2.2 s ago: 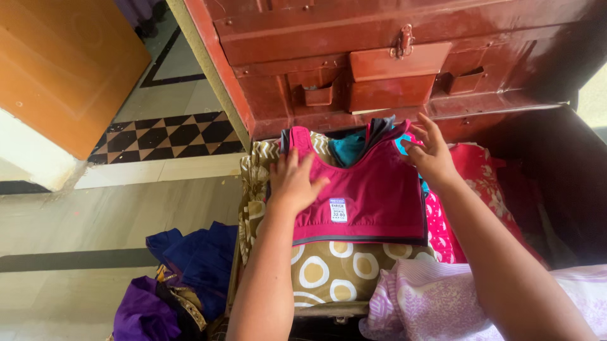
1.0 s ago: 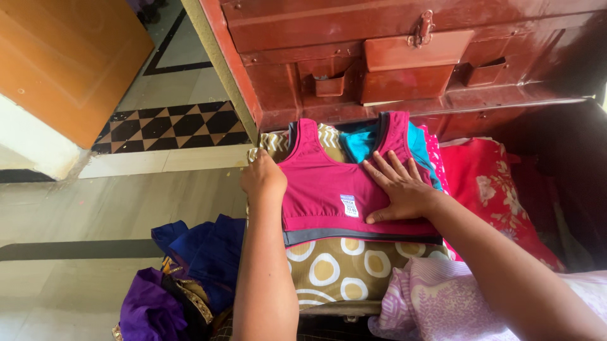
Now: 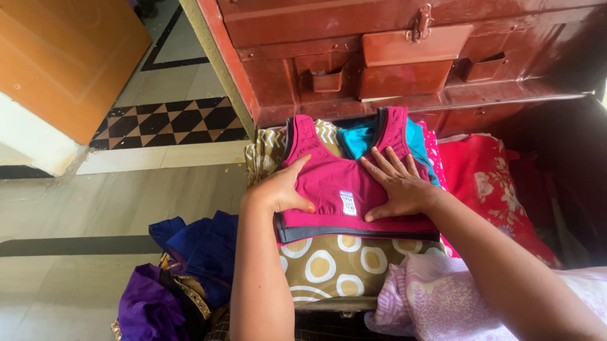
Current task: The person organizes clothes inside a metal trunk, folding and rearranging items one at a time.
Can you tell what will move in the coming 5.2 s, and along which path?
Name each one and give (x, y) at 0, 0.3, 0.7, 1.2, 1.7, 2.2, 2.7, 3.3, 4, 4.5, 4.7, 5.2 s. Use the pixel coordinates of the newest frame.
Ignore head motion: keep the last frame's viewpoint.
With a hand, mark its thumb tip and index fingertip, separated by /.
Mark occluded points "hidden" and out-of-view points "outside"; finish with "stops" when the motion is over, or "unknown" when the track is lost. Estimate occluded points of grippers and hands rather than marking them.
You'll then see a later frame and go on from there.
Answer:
stack of pink and grey sports bras: (349, 188) (348, 187) (349, 187) (350, 187) (347, 188) (347, 188) (347, 188) (348, 188) (351, 190) (365, 187) (368, 187) (377, 181)
left hand: (311, 214)/(306, 155) (294, 215)/(294, 166) (321, 196)/(307, 142) (343, 226)/(353, 172) (328, 222)/(347, 190) (330, 222)/(344, 189) (330, 223)/(345, 187) (322, 184)/(323, 150) (290, 183)/(277, 180) (360, 183)/(369, 167) (331, 152)/(342, 143) (230, 150)/(237, 141)
right hand: (368, 224)/(362, 159) (365, 224)/(361, 158) (364, 226)/(359, 159) (365, 225)/(361, 158) (365, 226)/(360, 159) (365, 226)/(360, 159) (364, 227)/(359, 160) (363, 223)/(358, 160) (391, 156)/(385, 161) (375, 185)/(356, 196) (380, 172)/(376, 168) (437, 141)/(425, 135)

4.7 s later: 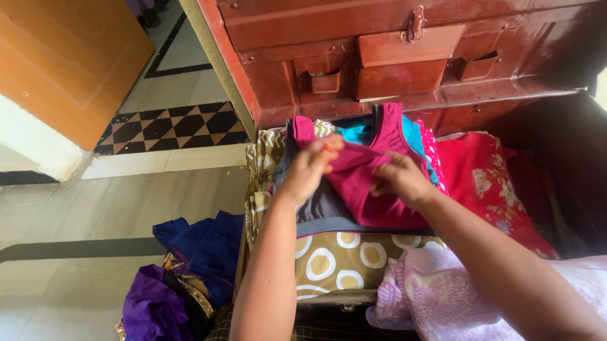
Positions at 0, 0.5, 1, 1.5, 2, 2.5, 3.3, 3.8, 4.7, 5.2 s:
stack of pink and grey sports bras: (365, 182) (374, 176) (359, 186) (360, 185) (362, 185) (359, 185) (355, 185) (353, 185) (352, 184) (354, 179)
left hand: (328, 147)/(339, 139) (231, 149)/(237, 141) (276, 139)/(305, 158) (327, 215)/(332, 171) (308, 157)/(306, 152) (310, 188)/(318, 163) (293, 178)/(310, 172) (296, 161)/(301, 154) (269, 172)/(263, 152) (291, 223)/(297, 209)
right hand: (377, 167)/(373, 164) (431, 136)/(420, 130) (402, 147)/(368, 160) (380, 170)/(376, 172) (383, 166)/(377, 169) (382, 166)/(376, 170) (382, 167)/(376, 171) (381, 167)/(375, 170) (391, 155)/(384, 158) (400, 236)/(400, 219)

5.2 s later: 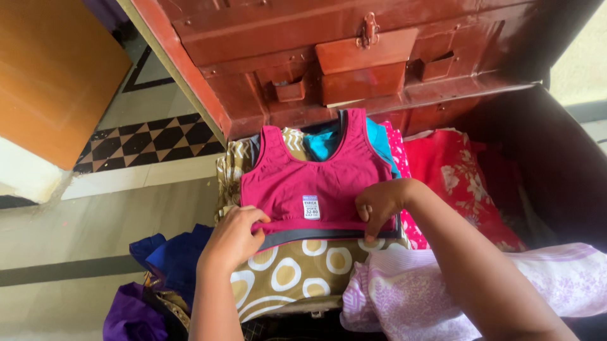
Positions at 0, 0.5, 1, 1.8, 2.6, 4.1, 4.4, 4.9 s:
stack of pink and grey sports bras: (320, 189) (321, 194) (312, 184) (324, 164) (339, 185) (346, 179) stops
left hand: (262, 237)/(268, 222) (278, 262)/(272, 232) (257, 202)/(254, 189) (262, 154)/(257, 147) (341, 248)/(375, 220) (365, 242)/(366, 219) (350, 201)/(351, 191) (374, 242)/(370, 237)
right hand: (372, 241)/(373, 224) (382, 246)/(379, 226) (366, 189)/(360, 174) (387, 126)/(390, 118) (409, 131)/(410, 122) (416, 128)/(417, 119) stops

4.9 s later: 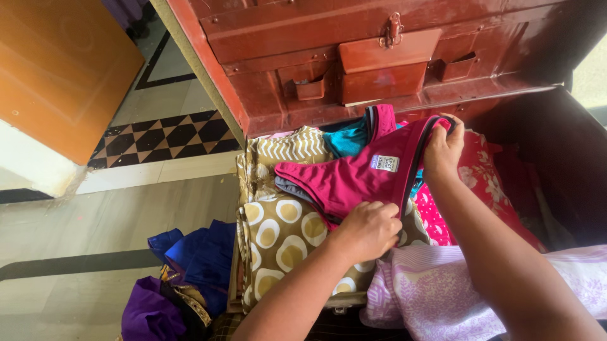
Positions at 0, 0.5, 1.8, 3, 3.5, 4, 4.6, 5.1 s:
stack of pink and grey sports bras: (365, 178) (365, 177) (366, 182) (367, 170) (344, 176) (347, 186) (349, 186) (354, 153)
left hand: (395, 239)/(390, 234) (396, 236)/(389, 233) (379, 250)/(398, 237) (359, 239)/(361, 173) (342, 194)/(316, 136) (349, 197)/(341, 150) (353, 193)/(341, 147) (306, 167)/(302, 142)
right hand: (439, 126)/(440, 118) (438, 127)/(440, 118) (435, 127)/(437, 118) (427, 126)/(428, 116) (362, 192)/(360, 178) (364, 183)/(357, 179) (369, 176)/(361, 177) (412, 137)/(413, 114)

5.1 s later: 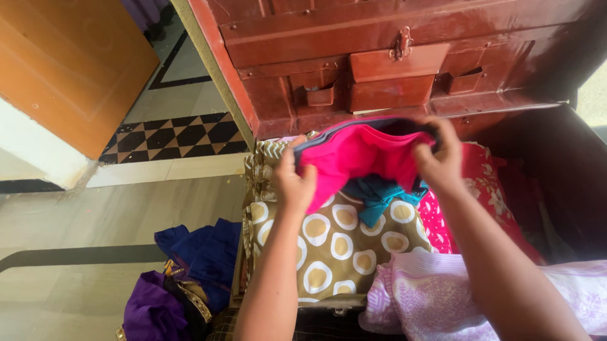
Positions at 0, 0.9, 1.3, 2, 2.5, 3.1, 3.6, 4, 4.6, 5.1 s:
stack of pink and grey sports bras: (360, 156) (367, 162) (365, 177) (377, 178) (322, 188) (310, 232) (118, 237) (72, 271) (8, 248) hidden
teal satin blouse: (379, 193) (379, 193) (379, 193) (379, 193) (379, 193) (379, 193) (379, 193) (379, 193) (379, 164) (381, 154)
left hand: (313, 168)/(310, 144) (296, 162)/(294, 151) (333, 171)/(323, 141) (367, 192)/(342, 178) (289, 74)/(305, 61) (271, 225)/(275, 219) (57, 219)/(58, 206) outside (1, 216)/outside (350, 175)/(346, 159)
right hand: (418, 143)/(419, 121) (440, 136)/(439, 131) (411, 158)/(404, 150) (413, 157)/(409, 144) (425, 137)/(418, 136) (412, 146)/(407, 148) (406, 152)/(402, 153) (393, 165)/(392, 163) (361, 206)/(358, 168) (374, 177)/(374, 161)

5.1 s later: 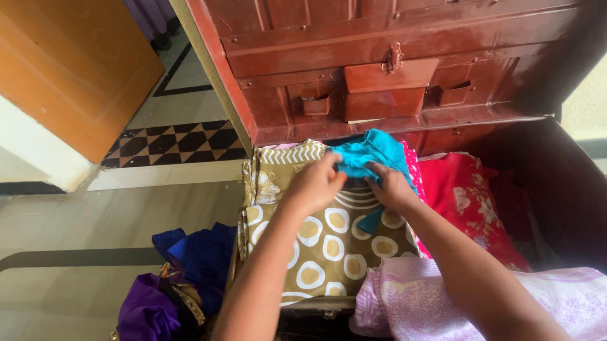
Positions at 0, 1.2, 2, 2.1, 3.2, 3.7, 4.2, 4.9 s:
teal satin blouse: (372, 159) (375, 147) (325, 254) (328, 254) (312, 218) (293, 225) (319, 246) (339, 217)
olive cloth with white circle pattern: (327, 245) (327, 245) (327, 245) (327, 245) (327, 245) (327, 245) (327, 245) (319, 234)
left hand: (341, 179)/(338, 163) (347, 186)/(336, 149) (323, 202)/(329, 186) (329, 217)/(332, 194) (338, 223)/(331, 179) (329, 202)/(325, 199) (299, 280)/(312, 268) (296, 208)/(298, 203)
right hand: (366, 182)/(366, 167) (434, 131)/(412, 121) (374, 213)/(366, 202) (375, 225)/(364, 207) (357, 186)/(357, 172) (324, 258)/(311, 231) (329, 253)/(316, 231) (342, 259)/(332, 202)

